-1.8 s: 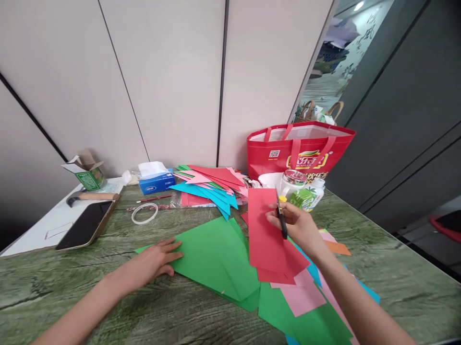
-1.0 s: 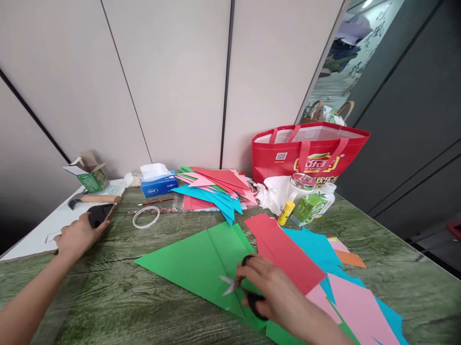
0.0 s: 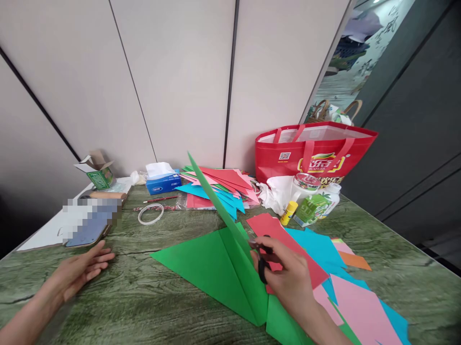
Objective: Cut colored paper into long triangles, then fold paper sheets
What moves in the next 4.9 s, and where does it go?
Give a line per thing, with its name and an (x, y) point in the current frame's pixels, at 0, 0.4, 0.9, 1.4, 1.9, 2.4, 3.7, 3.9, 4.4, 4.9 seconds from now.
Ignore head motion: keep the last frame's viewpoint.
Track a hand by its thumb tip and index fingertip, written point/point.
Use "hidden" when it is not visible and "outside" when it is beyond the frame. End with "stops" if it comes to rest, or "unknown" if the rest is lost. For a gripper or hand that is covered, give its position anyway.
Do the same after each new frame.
black-handled scissors: (261, 257) (270, 263) (272, 266) (237, 286) (272, 232) (254, 237) (235, 256) stops
folded green paper triangle: (230, 225) (224, 228) (226, 229) (203, 221) (204, 194) (194, 177) (205, 189) stops
left hand: (107, 244)/(110, 250) (80, 238)/(89, 240) (82, 239)/(85, 243) (202, 276)/(218, 229) (209, 225)/(205, 216) (204, 204)/(188, 222) (213, 215)/(191, 225) (214, 216)/(191, 226) stops
right hand: (258, 256)/(252, 244) (264, 256)/(262, 248) (267, 261)/(264, 253) (240, 282)/(224, 274) (255, 233)/(263, 223) (241, 240)/(245, 228) (224, 265)/(222, 250) stops

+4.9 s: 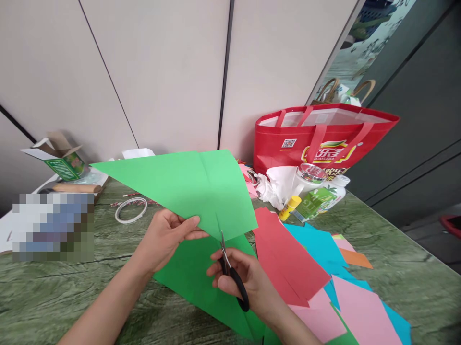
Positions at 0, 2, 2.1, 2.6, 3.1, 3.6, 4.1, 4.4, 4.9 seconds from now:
folded green paper triangle: (194, 185) hidden (197, 191) (193, 189) (194, 189) (195, 189) (195, 192) (199, 198) (198, 197)
right hand: (217, 285)/(215, 261) (215, 283)/(214, 263) (214, 282)/(214, 263) (213, 283)/(214, 264) (213, 279)/(215, 266) (213, 277)/(216, 266) (211, 284)/(215, 258) (211, 285)/(216, 262) (211, 281)/(215, 267)

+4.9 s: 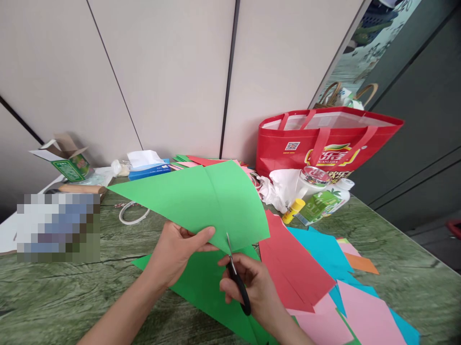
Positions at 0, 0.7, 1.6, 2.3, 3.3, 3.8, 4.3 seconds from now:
folded green paper triangle: (204, 198) (204, 198) (204, 197) (205, 199) (195, 191) (199, 197) (198, 196)
left hand: (218, 230)/(215, 221) (218, 229)/(215, 216) (215, 226)/(198, 200) (216, 227)/(203, 205) (208, 221)/(198, 198) (211, 223)/(202, 200) (212, 225)/(204, 204)
right hand: (216, 283)/(220, 269) (219, 280)/(220, 273) (220, 283)/(224, 268) (217, 283)/(225, 272) (223, 291)/(223, 260) (223, 277)/(226, 266) (223, 278)/(230, 268)

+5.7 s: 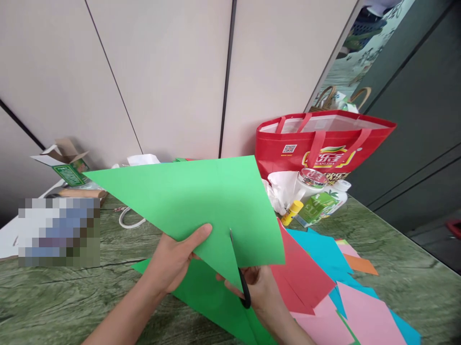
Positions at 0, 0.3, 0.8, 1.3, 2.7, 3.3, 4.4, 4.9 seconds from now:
black-handled scissors: (241, 272) (242, 270) (243, 268) (242, 267) (246, 270) (247, 270) stops
folded green paper triangle: (202, 203) (200, 202) (200, 202) (200, 202) (208, 212) (209, 213) (212, 215) (214, 216)
left hand: (209, 224)/(198, 202) (210, 227)/(198, 203) (212, 225)/(202, 205) (211, 225)/(200, 204) (220, 234)/(215, 215) (220, 236)/(211, 214) (226, 239)/(222, 229) (221, 236)/(213, 216)
right hand: (220, 282)/(226, 262) (224, 277)/(226, 253) (226, 273)/(231, 268) (226, 272)/(233, 285) (227, 277)/(228, 253) (225, 281)/(228, 253) (223, 284)/(230, 254) (228, 270)/(230, 254)

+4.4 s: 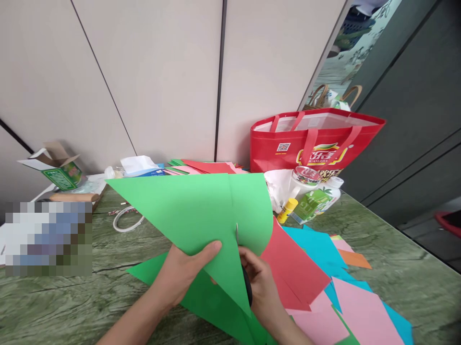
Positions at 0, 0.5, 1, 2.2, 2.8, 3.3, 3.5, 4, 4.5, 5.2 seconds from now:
black-handled scissors: (244, 270) (245, 270) (246, 268) (245, 262) (248, 250) (248, 250) (248, 253) (248, 263) (250, 249) (249, 231)
folded green paper triangle: (206, 217) (208, 217) (204, 220) (204, 222) (210, 231) (210, 231) (210, 231) (210, 233) (211, 237) (211, 238)
left hand: (220, 240)/(216, 230) (215, 237)/(207, 217) (204, 231)/(194, 208) (206, 231)/(198, 211) (213, 239)/(209, 228) (212, 240)/(208, 225) (212, 239)/(208, 224) (197, 225)/(196, 207) (202, 233)/(201, 223) (204, 236)/(202, 225)
right hand: (218, 286)/(225, 255) (223, 272)/(225, 255) (221, 277)/(227, 251) (224, 269)/(229, 254) (225, 271)/(233, 243) (225, 268)/(233, 248) (228, 263)/(233, 249) (229, 263)/(232, 250) (227, 265)/(234, 242) (229, 263)/(234, 245)

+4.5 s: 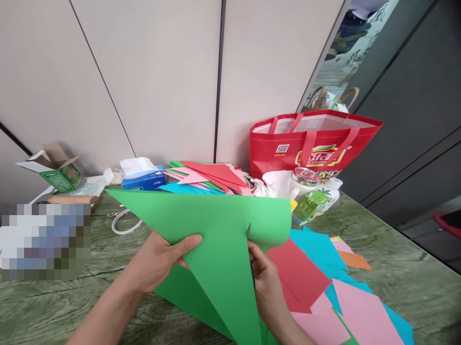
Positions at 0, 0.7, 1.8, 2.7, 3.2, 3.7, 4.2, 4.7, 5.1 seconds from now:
black-handled scissors: (250, 251) (249, 233) (255, 231) (252, 230) (255, 230) (255, 228) (259, 232) (259, 234) (259, 259)
folded green paper triangle: (210, 240) (211, 240) (214, 244) (213, 248) (214, 252) (215, 252) (218, 257) stops
green paper strip: hidden hidden hidden hidden hidden hidden (276, 230) (273, 230) (265, 228)
left hand: (202, 235)/(200, 225) (203, 238)/(201, 227) (208, 244)/(209, 235) (193, 228)/(195, 217) (198, 236)/(200, 221) (199, 235)/(200, 219) (201, 240)/(204, 223) stops
right hand: (226, 268)/(233, 244) (229, 265)/(234, 248) (232, 262)/(239, 242) (231, 266)/(236, 248) (230, 266)/(237, 245) (235, 260)/(238, 248) (232, 262)/(240, 241) (233, 261)/(240, 244) (237, 257)/(240, 248)

